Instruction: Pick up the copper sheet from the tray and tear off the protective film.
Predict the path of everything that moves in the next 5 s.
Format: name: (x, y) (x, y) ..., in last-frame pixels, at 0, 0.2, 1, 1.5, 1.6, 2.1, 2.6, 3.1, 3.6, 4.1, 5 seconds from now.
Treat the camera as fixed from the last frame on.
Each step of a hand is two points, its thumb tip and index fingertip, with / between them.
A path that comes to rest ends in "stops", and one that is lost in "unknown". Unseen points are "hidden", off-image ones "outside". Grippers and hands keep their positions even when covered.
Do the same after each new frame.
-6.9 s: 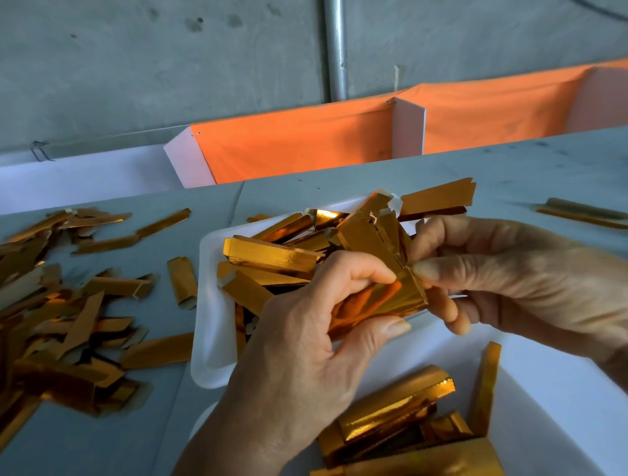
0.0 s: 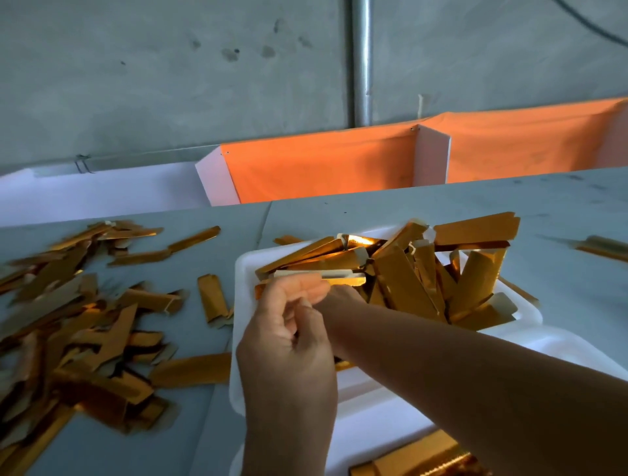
folded copper foil sheet with pale flap: hidden hidden hidden hidden hidden (336, 219) (353, 240) (348, 257) (366, 253) (408, 273) (400, 288)
left hand: (305, 297)/(329, 278) (292, 292)/(319, 280) (348, 300)/(344, 296) (327, 300)/(333, 299) (325, 300)/(335, 295) (318, 301)/(325, 282) (354, 296)/(333, 270) (335, 294)/(325, 262) (355, 293)/(344, 274) (338, 298)/(355, 274) (417, 324)/(384, 252)

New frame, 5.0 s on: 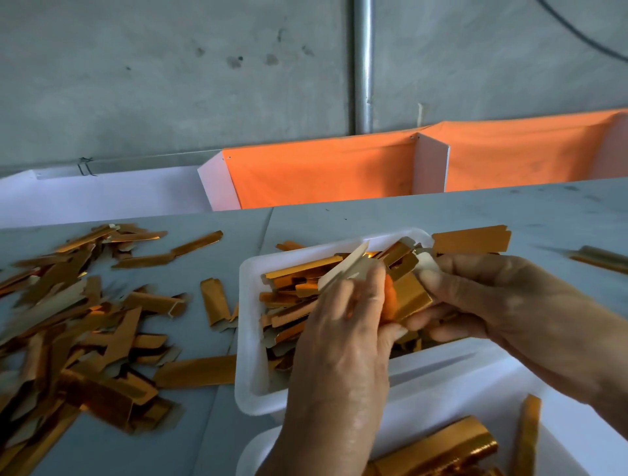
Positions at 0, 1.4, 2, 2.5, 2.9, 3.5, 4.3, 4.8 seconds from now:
folded copper foil sheet with pale flap: (400, 294) (409, 300) (413, 316) (407, 321) (400, 330) (401, 325) (409, 332) (404, 319)
left hand: (416, 330)/(385, 261) (443, 317)/(404, 278) (423, 318)/(409, 302) (414, 309)/(413, 279) (394, 301)/(410, 310) (444, 343)/(432, 302) (442, 348)/(448, 296) (417, 328)/(433, 278)
right hand: (426, 275)/(400, 296) (428, 303)/(399, 305) (432, 308)/(404, 304) (428, 317)/(410, 313) (424, 324)/(399, 315) (449, 305)/(424, 293) (447, 339)/(448, 310) (484, 328)/(435, 304)

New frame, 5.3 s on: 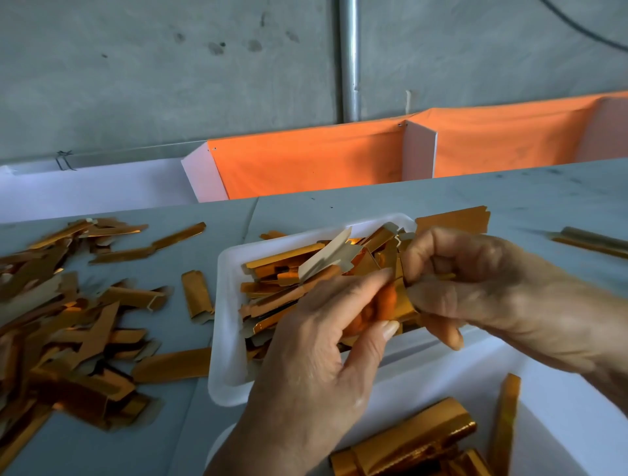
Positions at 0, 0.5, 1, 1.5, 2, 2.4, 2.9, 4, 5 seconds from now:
folded copper foil sheet with pale flap: (378, 307) (377, 310) (377, 309) (376, 310) (382, 316) (373, 305) (380, 309) (370, 305) (365, 265)
left hand: (395, 319)/(406, 263) (395, 323)/(407, 272) (395, 328)/(407, 274) (401, 330)/(407, 300) (417, 331)/(417, 303) (400, 313)/(397, 289) (392, 320)/(397, 294) (391, 313)/(392, 273) (369, 293)/(373, 231)
right hand: (413, 302)/(414, 289) (407, 306)/(408, 288) (418, 308)/(408, 295) (418, 299)/(413, 298) (420, 302)/(405, 284) (415, 302)/(403, 285) (404, 309)/(407, 291) (417, 300)/(394, 281) (362, 287)/(367, 248)

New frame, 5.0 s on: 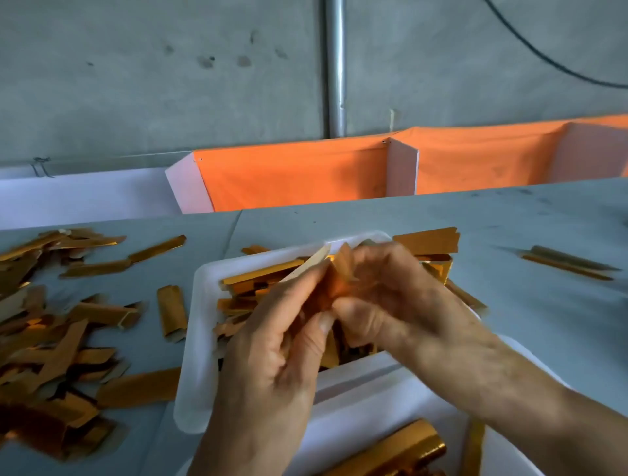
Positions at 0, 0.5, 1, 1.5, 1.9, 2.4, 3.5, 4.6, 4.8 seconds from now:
folded copper foil sheet with pale flap: (334, 288) (342, 300) (353, 304) (371, 315) (364, 309) (372, 310) (360, 311) (356, 320) (356, 324)
left hand: (337, 315)/(341, 255) (351, 317)/(355, 266) (354, 321)/(365, 275) (367, 326)/(365, 274) (373, 331)/(372, 276) (369, 332)/(374, 270) (355, 325)/(368, 278) (388, 353)/(369, 305) (381, 350)/(372, 308)
right hand: (329, 310)/(336, 270) (356, 300)/(359, 276) (404, 306)/(359, 269) (377, 307)/(387, 306) (383, 317)/(367, 280) (401, 307)/(378, 294) (387, 310)/(370, 296) (377, 320)/(367, 302) (368, 322)/(373, 320)

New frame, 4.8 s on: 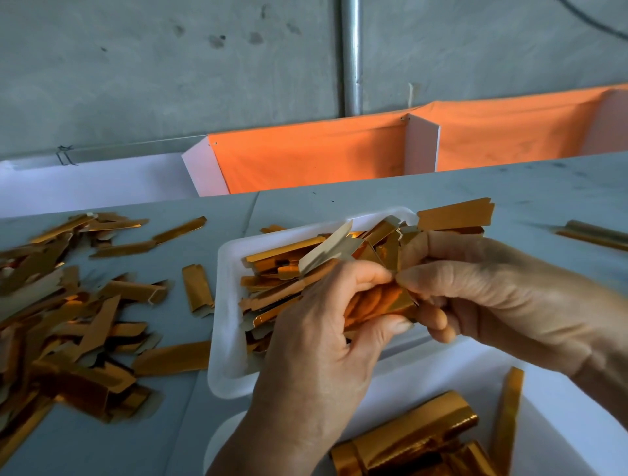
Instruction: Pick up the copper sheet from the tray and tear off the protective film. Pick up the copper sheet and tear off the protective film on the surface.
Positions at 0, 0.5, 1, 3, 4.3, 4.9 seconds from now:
folded copper foil sheet with pale flap: (377, 303) (377, 302) (378, 305) (440, 430) stops

